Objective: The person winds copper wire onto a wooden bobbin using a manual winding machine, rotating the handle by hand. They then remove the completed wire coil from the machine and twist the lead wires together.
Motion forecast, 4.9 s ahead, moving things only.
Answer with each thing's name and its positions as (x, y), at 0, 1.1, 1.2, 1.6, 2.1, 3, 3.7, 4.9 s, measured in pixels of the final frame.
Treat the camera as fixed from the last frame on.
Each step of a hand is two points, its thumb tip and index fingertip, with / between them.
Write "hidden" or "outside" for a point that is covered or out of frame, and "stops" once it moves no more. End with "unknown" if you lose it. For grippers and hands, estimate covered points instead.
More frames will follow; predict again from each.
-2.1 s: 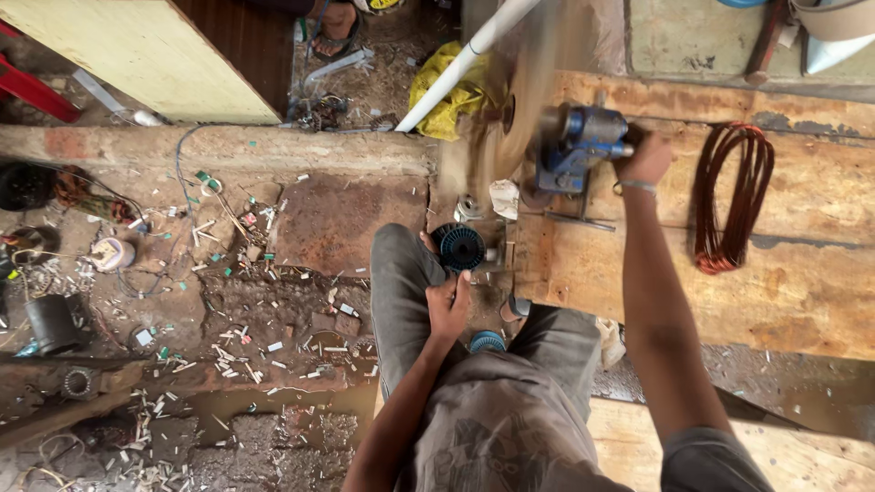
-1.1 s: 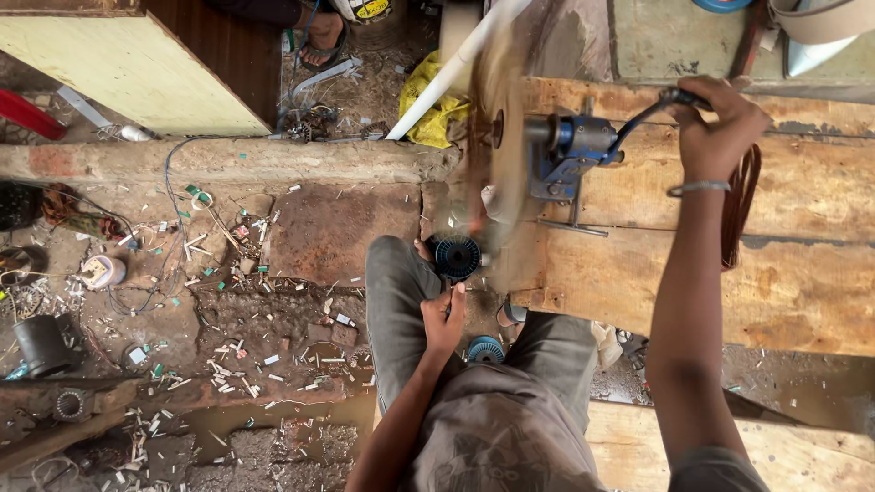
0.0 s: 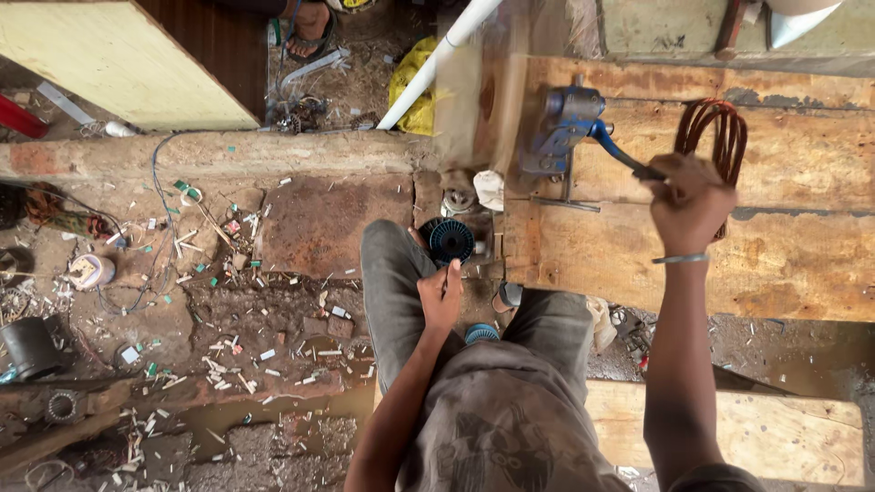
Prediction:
blue winding machine crank handle: (625, 157) (591, 164) (597, 171) (639, 123) (609, 97) (635, 133) (606, 121) (607, 84)
right hand: (659, 163)/(653, 164) (605, 194)/(599, 181) (617, 203)/(613, 191) (674, 126)/(680, 102) (621, 81)/(619, 70) (671, 134)/(666, 125) (596, 125)/(599, 111) (620, 72)/(623, 60)

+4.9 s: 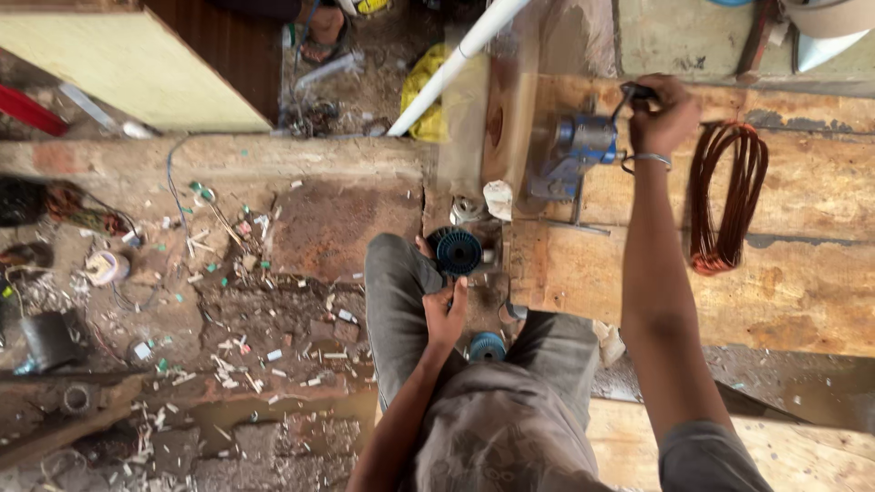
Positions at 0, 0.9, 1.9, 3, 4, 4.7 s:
blue winding machine crank handle: (622, 107) (648, 180) (599, 180) (623, 137) (641, 104) (603, 183)
right hand: (637, 95)/(640, 83) (679, 185)/(683, 179) (612, 206)/(607, 197) (624, 126)/(618, 120) (672, 85)/(679, 71) (615, 219)/(613, 207)

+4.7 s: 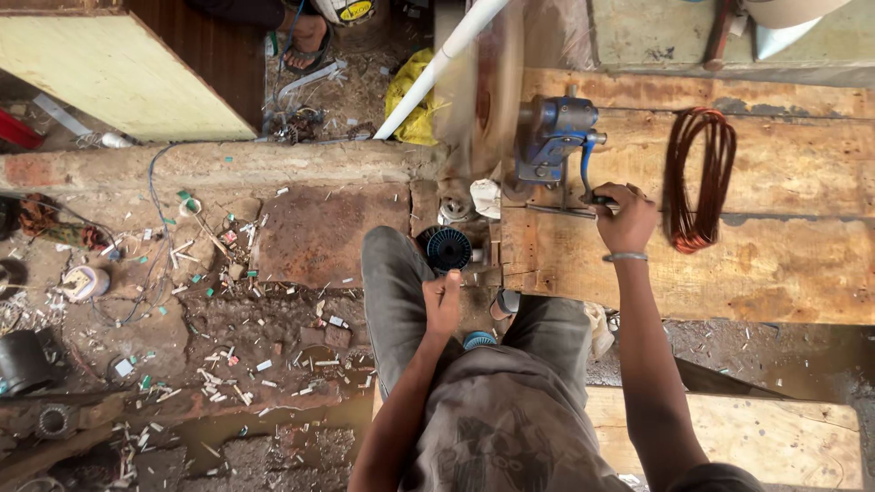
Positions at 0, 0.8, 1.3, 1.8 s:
blue winding machine crank handle: (587, 172) (623, 140) (616, 100) (593, 110)
right hand: (599, 205)/(597, 193) (664, 141)/(652, 122) (652, 83)/(641, 62) (601, 95)/(601, 91)

